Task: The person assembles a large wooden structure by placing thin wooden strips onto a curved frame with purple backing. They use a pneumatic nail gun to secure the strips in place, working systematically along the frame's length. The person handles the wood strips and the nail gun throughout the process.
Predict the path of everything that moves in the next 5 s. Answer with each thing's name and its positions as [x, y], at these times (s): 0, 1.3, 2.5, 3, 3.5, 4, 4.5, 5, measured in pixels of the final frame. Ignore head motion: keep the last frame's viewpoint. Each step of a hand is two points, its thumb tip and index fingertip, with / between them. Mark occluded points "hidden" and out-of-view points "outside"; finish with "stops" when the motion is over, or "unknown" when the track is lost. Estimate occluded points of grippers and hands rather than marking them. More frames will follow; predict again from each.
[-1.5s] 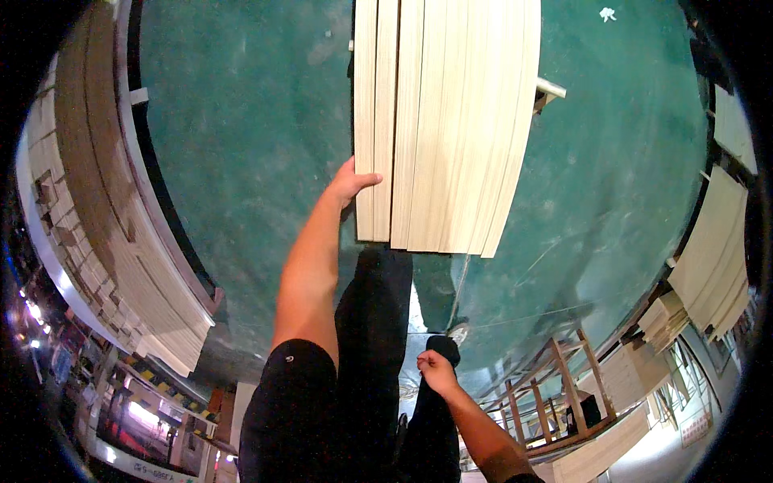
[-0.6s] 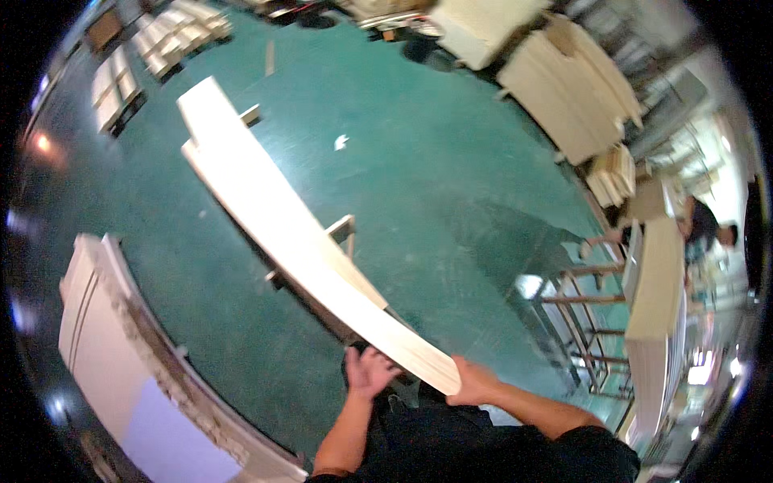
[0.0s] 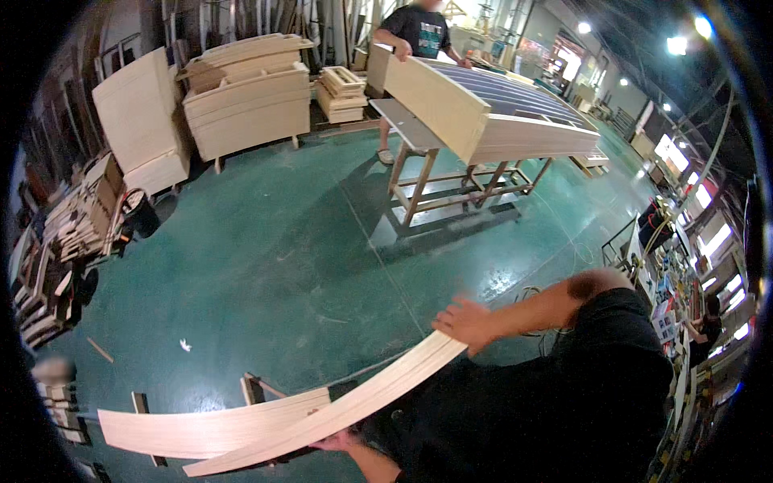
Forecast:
long plywood strip: [353, 413] [465, 97] [566, 119] [562, 117] [559, 118] [552, 119] stops
long plywood strip: [347, 403] [503, 88] [565, 112] [559, 112] [555, 115] [527, 102] [491, 72] [499, 70]
left hand: [304, 442]/[305, 417] [516, 103]/[487, 82] [546, 123]/[540, 111] [541, 118]/[536, 104] [536, 123]/[533, 112] [532, 96]/[530, 83] [483, 70]/[483, 59] [454, 59]/[455, 51]
right hand: [465, 349]/[440, 326] [496, 234]/[495, 212] [566, 116]/[563, 121] [560, 119]/[557, 128] [556, 123]/[565, 127] [560, 110]/[562, 96] [519, 80]/[519, 70] [506, 71]/[505, 67]

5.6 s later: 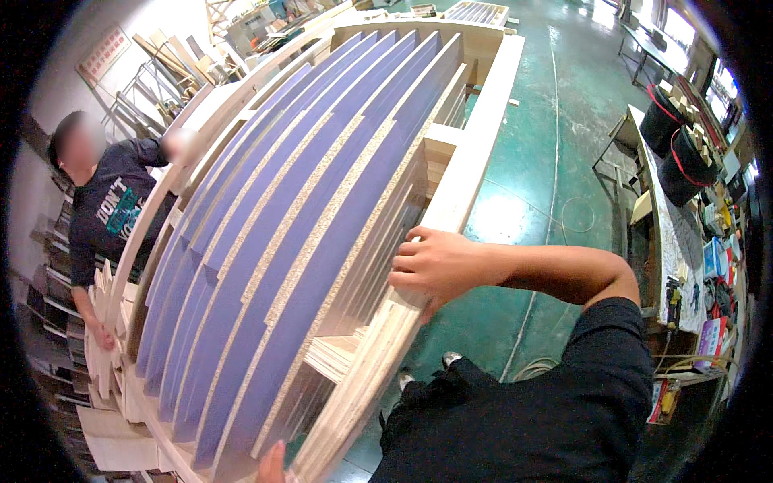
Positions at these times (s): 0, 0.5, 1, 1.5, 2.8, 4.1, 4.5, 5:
long plywood strip: [429, 248] [427, 220] [434, 212] [429, 203] [336, 329] outside outside outside
yellow pneumatic nail gun: hidden hidden hidden hidden hidden [443, 413] [410, 433] [426, 440]
left hand: [323, 481]/[288, 446] [327, 451]/[291, 432] [330, 441]/[297, 416] [326, 437]/[290, 416] [336, 432]/[301, 420] outside outside outside
right hand: [430, 318]/[396, 279] [431, 285]/[399, 245] [439, 271]/[407, 232] [421, 261]/[387, 229] [599, 301]/[599, 295] [447, 426]/[451, 417] [414, 447]/[410, 436] [428, 453]/[431, 443]

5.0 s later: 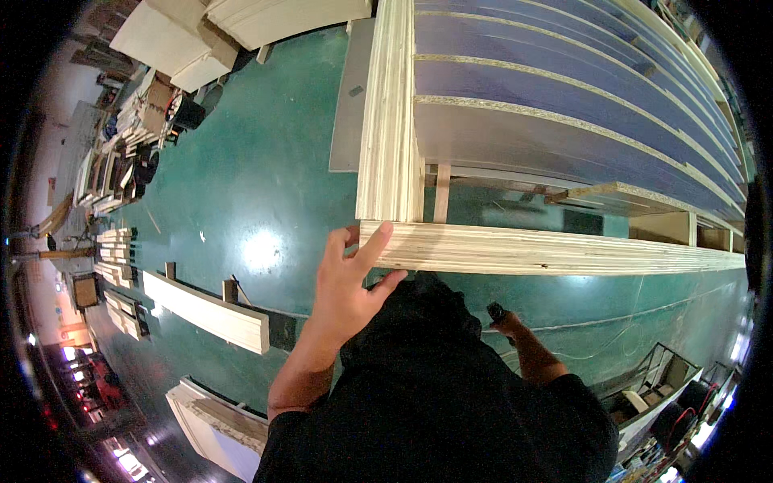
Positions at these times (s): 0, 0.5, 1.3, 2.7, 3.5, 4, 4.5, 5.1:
long plywood strip: [586, 254] [601, 256] [588, 255] [561, 268] stops
yellow pneumatic nail gun: [498, 316] [479, 306] [476, 306] hidden [346, 330] [372, 300] [327, 296] [319, 277]
left hand: [400, 273]/[387, 220] [389, 275]/[408, 213] [374, 266]/[394, 215] [321, 228]/[379, 189] [380, 177]/[408, 189] [391, 183]/[411, 180] [369, 203]/[426, 226] [404, 236]/[430, 291]
right hand: [487, 327]/[493, 322] [468, 319]/[474, 310] [466, 317]/[473, 314] [450, 307]/[456, 297] [334, 329]/[340, 331] [361, 298]/[374, 300] [329, 282]/[330, 287] [321, 264]/[332, 275]

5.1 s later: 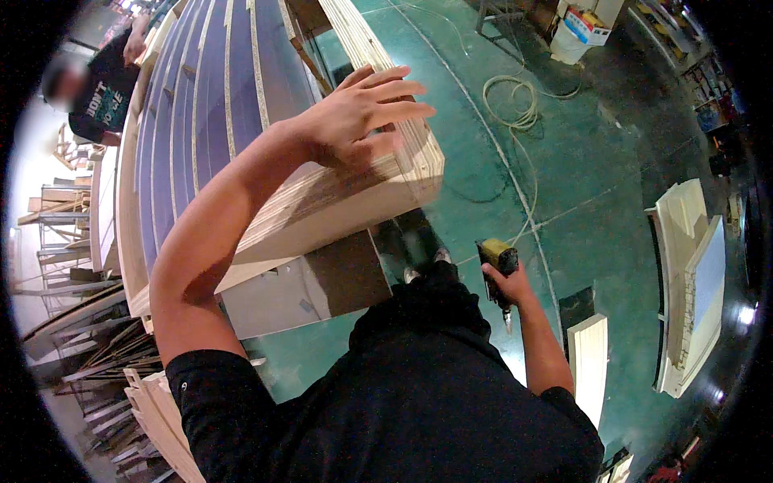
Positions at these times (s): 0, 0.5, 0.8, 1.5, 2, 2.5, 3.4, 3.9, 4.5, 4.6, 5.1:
yellow pneumatic nail gun: [498, 266] [498, 269] [493, 275] [475, 152] [466, 142] [477, 143] [475, 163] [491, 300] [466, 336] [468, 339] [482, 325]
left hand: [395, 149]/[428, 109] [349, 167]/[440, 107] [366, 147]/[446, 100] [398, 158]/[464, 116] [399, 164]/[461, 123] [397, 171]/[457, 129] [403, 162]/[462, 119] [389, 161]/[439, 128] [431, 165]/[436, 124] [443, 188]/[445, 148] [376, 349]/[375, 344]
right hand: [483, 267]/[491, 255] [482, 272]/[492, 262] [481, 281]/[488, 267] [445, 183]/[463, 177] [437, 173]/[457, 166] [449, 178]/[469, 162] [443, 195]/[464, 184] [475, 305]/[492, 291] [476, 344]/[476, 344] [478, 348]/[478, 348] [477, 340]/[481, 337]

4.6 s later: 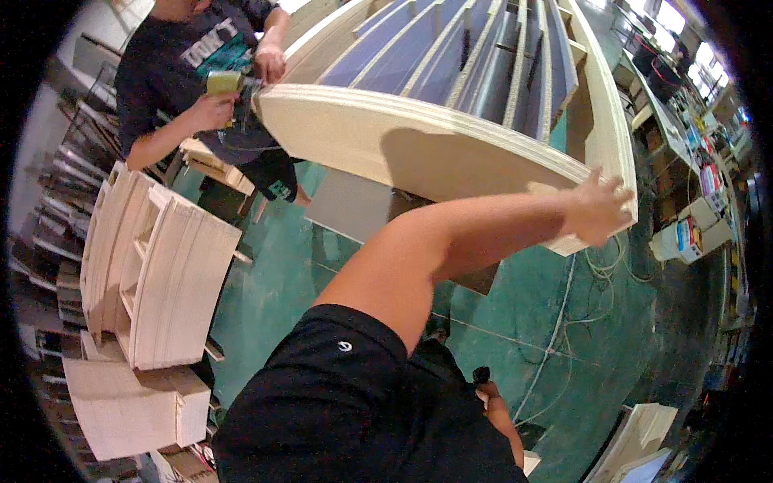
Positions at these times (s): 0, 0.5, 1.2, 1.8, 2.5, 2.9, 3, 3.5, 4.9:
yellow pneumatic nail gun: [482, 378] [473, 383] [515, 386] [593, 341] [630, 234] [631, 131] [628, 124] [607, 74] outside
left hand: [605, 240]/[624, 219] [402, 330]/[404, 325] [488, 346]/[492, 342] [575, 306]/[572, 304] [581, 175]/[575, 178] [582, 120]/[579, 123] [587, 94]/[583, 96] [585, 2]/outside outside
right hand: [485, 390]/[483, 391] [460, 392]/[463, 393] [506, 388]/[513, 385] [586, 343]/[588, 345] [628, 238]/[628, 238] [627, 132]/[628, 132] [626, 125]/[628, 125] [606, 76]/[607, 77] outside

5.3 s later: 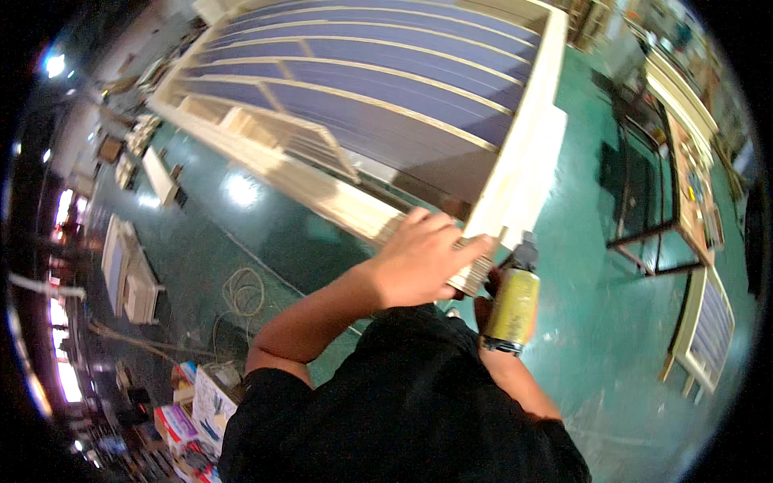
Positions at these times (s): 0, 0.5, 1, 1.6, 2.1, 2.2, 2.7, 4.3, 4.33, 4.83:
yellow pneumatic nail gun: [511, 304] [592, 293] [602, 273] [588, 272] [585, 279] [590, 283] [578, 308] [257, 429] stops
left hand: [448, 287]/[486, 240] [431, 275]/[481, 229] [439, 278]/[478, 232] [438, 280]/[483, 223] [437, 276]/[481, 225] [438, 277]/[481, 225] [434, 277]/[479, 223] [321, 360]/[324, 356] [319, 362]/[322, 358] [308, 311]/[309, 305]
right hand: [477, 299]/[503, 276] [539, 317]/[546, 293] [551, 307]/[553, 251] [541, 309]/[538, 266] [543, 317]/[550, 258] [546, 320]/[552, 255] [544, 336]/[540, 268] outside outside outside

